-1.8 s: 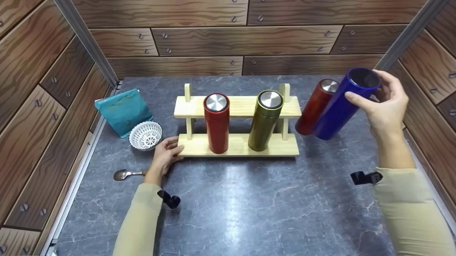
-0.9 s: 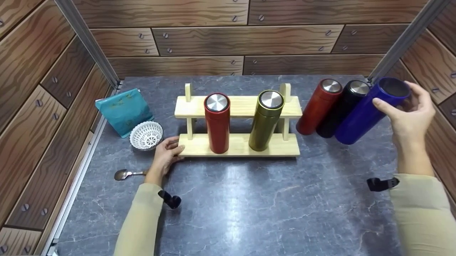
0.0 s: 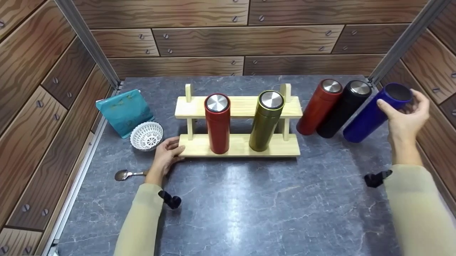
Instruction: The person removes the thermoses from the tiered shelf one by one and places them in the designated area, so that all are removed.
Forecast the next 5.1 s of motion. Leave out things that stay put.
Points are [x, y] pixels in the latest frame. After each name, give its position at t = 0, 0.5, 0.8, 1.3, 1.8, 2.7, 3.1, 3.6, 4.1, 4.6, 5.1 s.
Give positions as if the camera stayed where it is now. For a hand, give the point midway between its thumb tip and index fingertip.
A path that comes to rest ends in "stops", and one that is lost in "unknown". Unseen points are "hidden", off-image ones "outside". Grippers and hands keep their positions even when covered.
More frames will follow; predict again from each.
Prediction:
right hand: [393, 101] [389, 101] [385, 101] [385, 102] [387, 104] [388, 118] [380, 122] [360, 126] [340, 127] [322, 131] [308, 130]

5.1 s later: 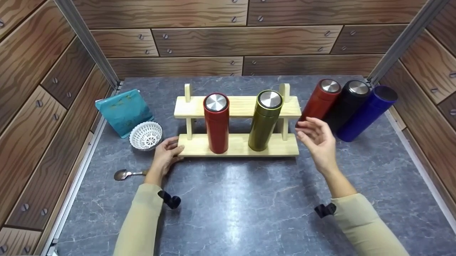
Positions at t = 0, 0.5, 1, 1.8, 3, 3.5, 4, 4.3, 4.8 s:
olive gold thermos: [264, 122] [264, 122] [264, 122] [264, 122] [272, 127] [285, 129] [302, 128] [312, 127] [323, 124]
right hand: [307, 130] [296, 124] [287, 117] [277, 111] [283, 118] [297, 119] [318, 119] [328, 118] [341, 115]

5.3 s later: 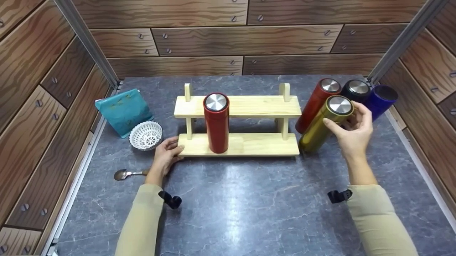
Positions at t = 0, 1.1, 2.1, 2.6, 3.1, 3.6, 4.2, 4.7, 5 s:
right hand: [342, 116] [339, 120] [342, 123] [348, 127] [352, 132] [342, 137] [321, 140] [300, 140] [290, 141]

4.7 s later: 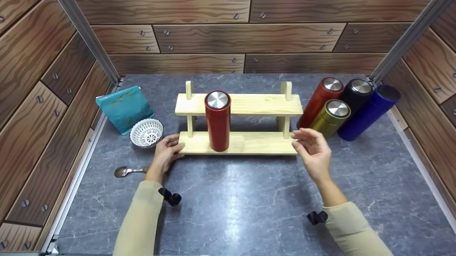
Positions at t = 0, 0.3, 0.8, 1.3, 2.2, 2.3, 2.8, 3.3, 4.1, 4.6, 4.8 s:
red thermos with a red-rimmed silver lid: [219, 122] [219, 122] [219, 122] [219, 122] [219, 122] [219, 122] [218, 122] [218, 122] [223, 128] [232, 135] [236, 136]
right hand: [302, 139] [292, 140] [272, 140] [256, 136] [236, 118] [235, 117] [227, 112] [226, 110] [231, 116] [241, 124] [246, 125]

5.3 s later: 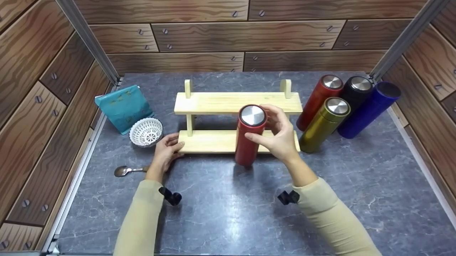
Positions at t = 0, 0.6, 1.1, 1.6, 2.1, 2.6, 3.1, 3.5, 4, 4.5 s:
red thermos with a red-rimmed silver lid: [249, 136] [271, 135] [287, 138] [305, 140] [329, 144] [349, 145] [357, 136] [355, 129] [352, 127] [351, 129]
right hand: [261, 125] [284, 126] [302, 128] [323, 131] [350, 136] [371, 137] [377, 127] [375, 119] [372, 116] [371, 120]

